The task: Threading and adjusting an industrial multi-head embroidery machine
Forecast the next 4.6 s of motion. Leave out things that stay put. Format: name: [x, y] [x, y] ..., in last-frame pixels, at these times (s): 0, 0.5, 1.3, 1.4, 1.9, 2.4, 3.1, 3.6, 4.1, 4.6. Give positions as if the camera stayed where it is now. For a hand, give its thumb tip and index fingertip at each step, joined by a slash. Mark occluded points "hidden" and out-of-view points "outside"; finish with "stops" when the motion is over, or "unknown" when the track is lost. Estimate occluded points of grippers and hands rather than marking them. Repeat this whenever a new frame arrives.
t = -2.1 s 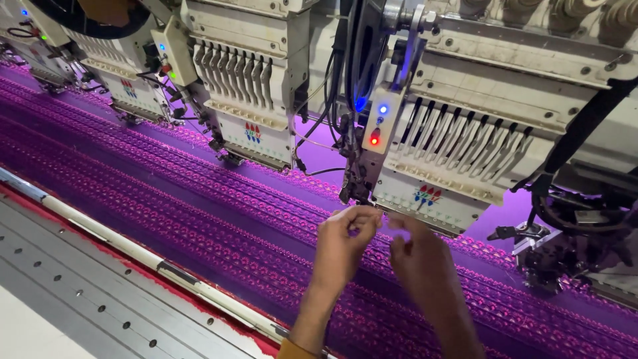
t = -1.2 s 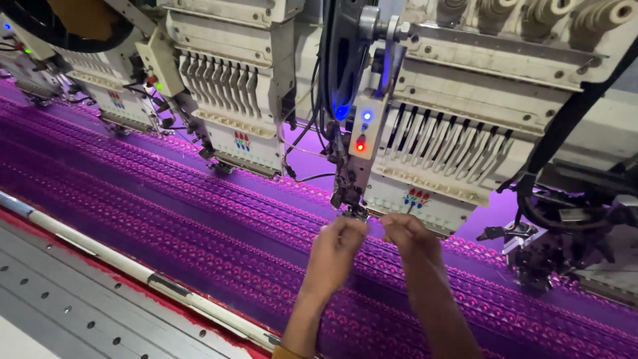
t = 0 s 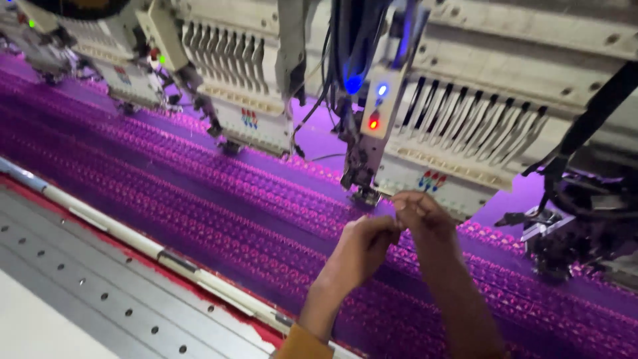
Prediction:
thin embroidery thread: [396, 212] [387, 208] [392, 225] [390, 220] [388, 196] [385, 193] stops
left hand: [384, 234]/[397, 240] [380, 202]/[388, 191] [387, 224]/[392, 233] [391, 218]/[391, 219] [376, 195]/[384, 208] [375, 183]/[384, 213] [377, 195]/[382, 206] [368, 187]/[379, 203] [378, 182]/[382, 206] [374, 194]/[376, 202]
right hand: [401, 207]/[392, 205] [404, 237]/[393, 229] [389, 247]/[382, 246] [397, 235]/[389, 232] [398, 198]/[394, 193] [393, 197]/[389, 192] [392, 193]/[390, 190] [400, 187]/[401, 181] [396, 191]/[394, 188] [390, 191]/[389, 189]

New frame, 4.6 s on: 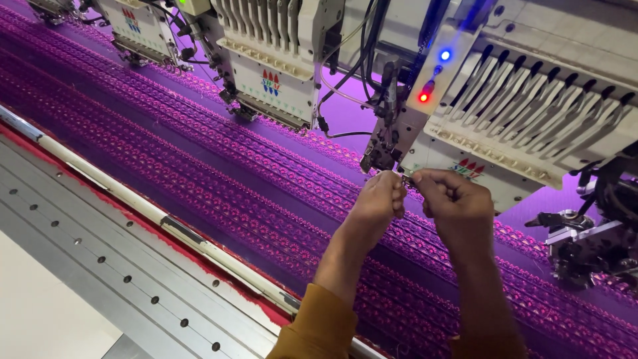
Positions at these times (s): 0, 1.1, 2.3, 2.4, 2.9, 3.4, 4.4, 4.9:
left hand: [396, 179]/[397, 188] [408, 161]/[410, 194] [393, 170]/[396, 183] [397, 170]/[402, 185] [404, 162]/[409, 188] [401, 180]/[405, 186] [403, 178]/[407, 186] [401, 159]/[400, 195]
right hand: [418, 176]/[416, 174] [424, 178]/[423, 174] [434, 173]/[433, 168] [432, 171]/[432, 166] [427, 178]/[423, 173] [424, 177]/[422, 174] [429, 172]/[429, 168] [420, 179]/[418, 176]

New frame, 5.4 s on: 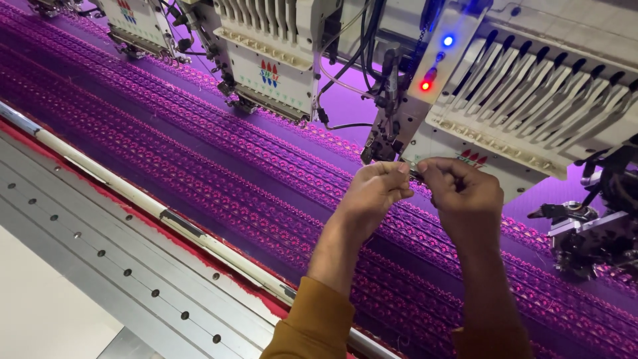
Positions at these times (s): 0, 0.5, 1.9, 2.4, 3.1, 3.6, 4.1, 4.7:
thin embroidery thread: [415, 167] [409, 165] [413, 166] [413, 166] [415, 165] [412, 167] [385, 180] [398, 184]
left hand: [407, 169]/[410, 172] [388, 158]/[389, 178] [404, 162]/[408, 176] [403, 163]/[404, 180] [403, 167]/[407, 178] [407, 168]/[406, 178] [385, 189]/[382, 187] [380, 171]/[385, 173]
right hand: [425, 168]/[423, 166] [426, 167]/[424, 162] [424, 167]/[424, 165] [421, 167]/[420, 163] [431, 163]/[432, 159] [420, 164]/[422, 165] [389, 202]/[385, 183] [397, 189]/[401, 189]

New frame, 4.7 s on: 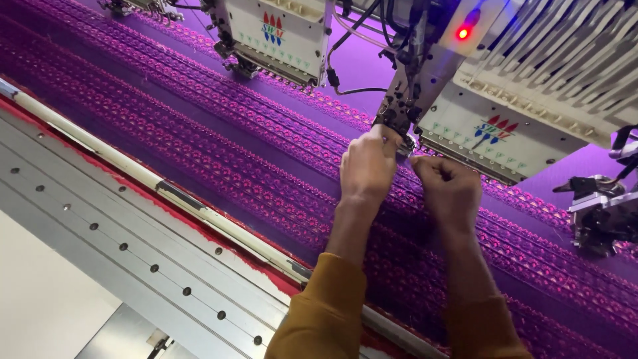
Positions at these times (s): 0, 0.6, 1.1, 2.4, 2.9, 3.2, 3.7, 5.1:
thin embroidery thread: [411, 158] [417, 155] [416, 155] [415, 157] [408, 175] [411, 190] [414, 177] [409, 175]
left hand: [393, 143]/[397, 145] [402, 146]/[411, 147] [401, 149]/[414, 144] [402, 155]/[414, 145] [417, 154]/[421, 157] [426, 158]/[427, 155] [413, 174]/[413, 175] [396, 180]/[409, 187]
right hand: [410, 163]/[413, 162] [420, 162]/[427, 159] [422, 164]/[429, 163] [422, 165]/[428, 164] [398, 196]/[402, 197] [390, 252]/[398, 269] [392, 199]/[398, 184] [425, 171]/[421, 166]

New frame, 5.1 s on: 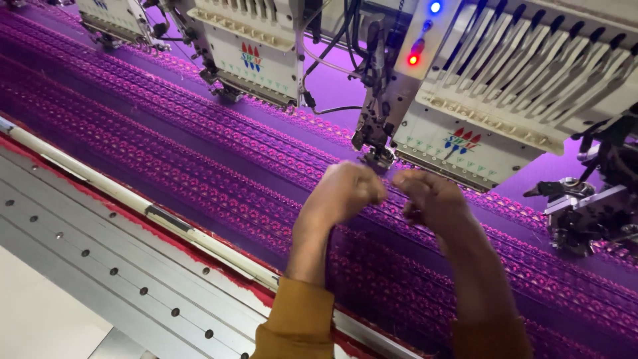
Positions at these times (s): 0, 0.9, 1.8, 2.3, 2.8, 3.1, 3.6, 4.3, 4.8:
thin embroidery thread: [389, 185] [392, 186] [387, 197] [393, 188] [384, 185] [386, 171] [395, 174] [386, 171] [390, 172]
left hand: [376, 191]/[389, 197] [379, 197]/[387, 200] [388, 181]/[387, 181] [393, 194]/[386, 195] [388, 185]/[373, 184] [376, 163]/[369, 174] [395, 164]/[389, 190] [374, 160]/[370, 169] [384, 160]/[380, 167]
right hand: [403, 181]/[401, 176] [403, 179]/[398, 175] [381, 265]/[372, 264] [397, 236]/[391, 204] [393, 192]/[387, 193] [404, 179]/[401, 179] [405, 181]/[399, 177] [398, 186]/[397, 178] [391, 179]/[392, 172]

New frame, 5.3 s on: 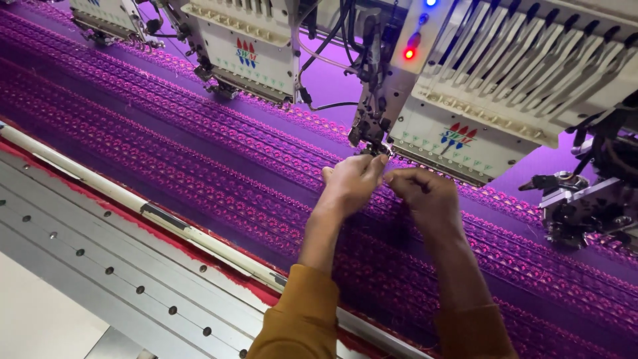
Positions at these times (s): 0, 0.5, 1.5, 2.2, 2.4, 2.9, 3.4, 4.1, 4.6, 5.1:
thin embroidery thread: [384, 174] [387, 173] [386, 175] [386, 177] [384, 177] [388, 173] [393, 165] stops
left hand: [381, 156]/[378, 176] [388, 156]/[378, 182] [372, 163]/[369, 177] [375, 179]/[375, 179] [382, 163]/[362, 175] [383, 152]/[373, 162] [383, 158]/[389, 153] stops
right hand: [385, 182]/[383, 172] [387, 182]/[387, 172] [392, 184]/[392, 175] [392, 184]/[390, 175] [387, 184]/[387, 175] [387, 178]/[389, 172] [395, 170]/[399, 171] stops

